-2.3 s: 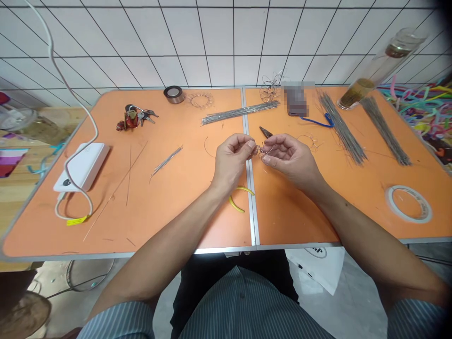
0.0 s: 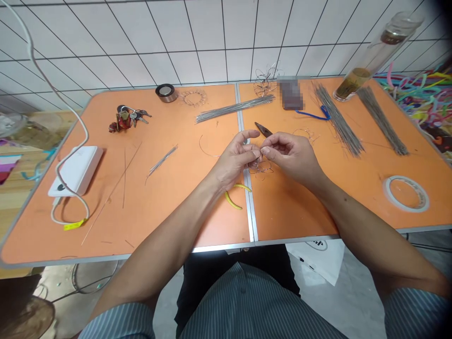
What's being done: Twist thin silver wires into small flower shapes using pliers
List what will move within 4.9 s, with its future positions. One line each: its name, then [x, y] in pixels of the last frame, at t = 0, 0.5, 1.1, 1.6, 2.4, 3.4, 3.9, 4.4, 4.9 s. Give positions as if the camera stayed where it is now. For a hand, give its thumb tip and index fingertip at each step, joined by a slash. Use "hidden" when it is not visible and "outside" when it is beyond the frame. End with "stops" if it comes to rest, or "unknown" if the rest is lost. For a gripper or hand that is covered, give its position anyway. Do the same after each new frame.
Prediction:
small silver wire flower: [260, 163] [256, 163] [254, 163] [253, 162] [256, 162] [194, 145] [196, 140] [192, 138] [200, 144]
yellow-handled pliers: [234, 193] [234, 193] [234, 193] [234, 193] [234, 193] [234, 193] [229, 192] [241, 172] [232, 147]
left hand: [267, 153]/[258, 137] [267, 149]/[258, 155] [265, 148]/[256, 156] [260, 152]/[255, 156] [263, 150]/[257, 157] [201, 132]/[193, 137] [197, 129]/[194, 135] [195, 126]/[190, 131] [202, 129]/[200, 131]
right hand: [258, 150]/[262, 151] [263, 148]/[265, 150] [262, 153]/[265, 153] [261, 149]/[267, 152] [263, 152]/[267, 153] [274, 156]/[282, 146] [235, 196]/[240, 192] [243, 183]/[241, 172] [228, 153]/[226, 152]

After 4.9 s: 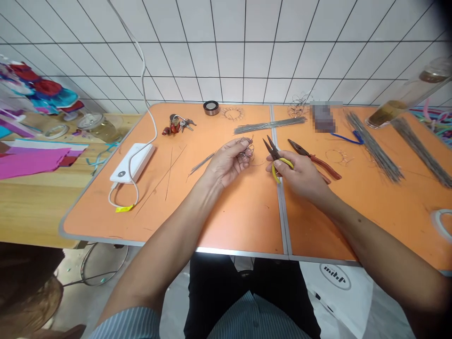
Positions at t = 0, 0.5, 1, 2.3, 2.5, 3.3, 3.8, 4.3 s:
small silver wire flower: [247, 153] [253, 157] [253, 160] [255, 162] [256, 162] [257, 166] [254, 163] [249, 158]
left hand: [252, 140]/[249, 142] [261, 146]/[255, 149] [260, 148]/[255, 150] [261, 150]/[256, 154] [263, 150]/[256, 155] [260, 152]/[255, 158] [257, 151]/[251, 155] [253, 148]/[247, 152]
right hand: [271, 164]/[267, 163] [270, 165]/[274, 175] [271, 163]/[279, 174] [270, 163]/[280, 173] [271, 163]/[281, 173] [272, 162]/[279, 169] [274, 161]/[274, 164] [272, 163]/[274, 166]

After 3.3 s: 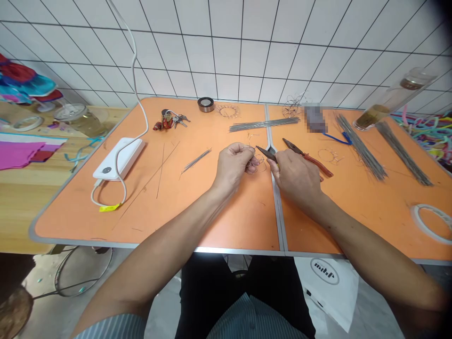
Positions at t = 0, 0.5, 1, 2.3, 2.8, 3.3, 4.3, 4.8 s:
small silver wire flower: [254, 163] [250, 160] [246, 155] [264, 171] [264, 171] [264, 171] [264, 170] [249, 157]
yellow-handled pliers: [270, 156] [270, 154] [270, 156] [267, 186] [267, 186] [267, 186] [267, 186] [260, 184]
left hand: [257, 149]/[252, 154] [254, 148]/[248, 152] [250, 144]/[244, 148] [270, 162]/[264, 166] [271, 163]/[264, 165] [273, 160]/[265, 164] [273, 155]/[265, 162] [258, 145]/[253, 150]
right hand: [268, 159]/[275, 166] [270, 158]/[270, 161] [269, 161]/[270, 164] [271, 162]/[271, 167] [270, 162]/[272, 167] [273, 161]/[274, 166] [270, 161]/[270, 160] [265, 192]/[263, 182]

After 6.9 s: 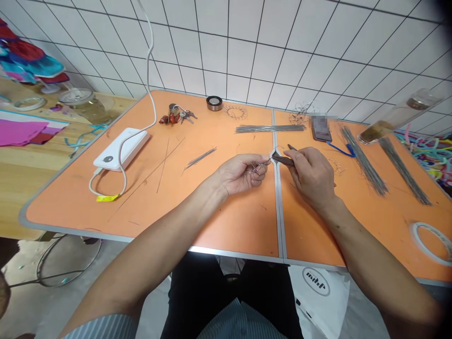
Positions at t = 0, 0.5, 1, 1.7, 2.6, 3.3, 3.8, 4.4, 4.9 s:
small silver wire flower: [257, 169] [257, 170] [252, 160] [267, 177] [268, 174] [270, 177] [269, 174] [266, 173] [249, 154]
yellow-handled pliers: [286, 161] [288, 166] [275, 171] [270, 188] stops
left hand: [269, 159]/[262, 163] [271, 162]/[264, 165] [263, 145]/[254, 151] [281, 163]/[271, 170] [283, 164]/[271, 168] [285, 165]/[273, 169] [286, 164]/[272, 168] [282, 163]/[268, 168] [258, 138]/[245, 144]
right hand: [289, 159]/[283, 156] [282, 164]/[285, 171] [269, 175]/[272, 174] [273, 166]/[275, 164] [278, 165]/[279, 169] [279, 168]/[279, 171] [275, 167]/[276, 168] [284, 161]/[284, 163] [273, 170]/[271, 175]

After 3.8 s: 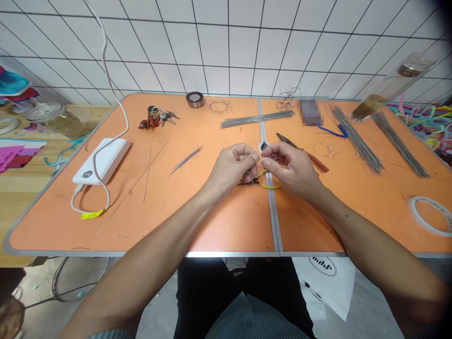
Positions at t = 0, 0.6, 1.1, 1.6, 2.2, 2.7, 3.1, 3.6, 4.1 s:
small silver wire flower: [254, 168] [251, 167] [232, 149] [213, 133] [232, 144] [252, 160] [259, 168] stops
left hand: [269, 155]/[256, 161] [266, 155]/[253, 161] [237, 131]/[226, 139] [212, 118]/[204, 126] [231, 133]/[224, 133] [256, 154]/[252, 149] [265, 163]/[259, 155] [259, 159]/[258, 156] [261, 163]/[257, 157]
right hand: [260, 160]/[262, 160] [271, 152]/[271, 154] [262, 162]/[260, 168] [240, 149]/[237, 154] [249, 140]/[246, 143] [257, 152]/[258, 151] [261, 157]/[263, 161] [263, 153]/[267, 155] [260, 147]/[266, 154]

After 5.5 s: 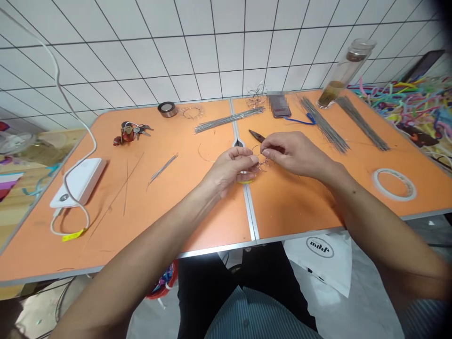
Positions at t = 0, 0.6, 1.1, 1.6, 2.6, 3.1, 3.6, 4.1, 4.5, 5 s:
small silver wire flower: [257, 163] [270, 158] [264, 153] [269, 155] [264, 157] [261, 159] [263, 160] stops
left hand: [261, 159]/[251, 156] [272, 161]/[263, 152] [265, 156]/[258, 149] [270, 157]/[261, 151] [265, 151]/[260, 152] [262, 142]/[256, 149] [267, 144]/[258, 151] [269, 145]/[260, 152] [271, 147]/[264, 151] [265, 153]/[264, 157]
right hand: [266, 153]/[263, 157] [270, 137]/[275, 140] [270, 135]/[272, 136] [264, 145]/[269, 147] [268, 150]/[266, 152] [264, 154]/[264, 150] [266, 151]/[268, 153] [268, 149]/[270, 151] [267, 146]/[270, 151] [266, 144]/[271, 150]

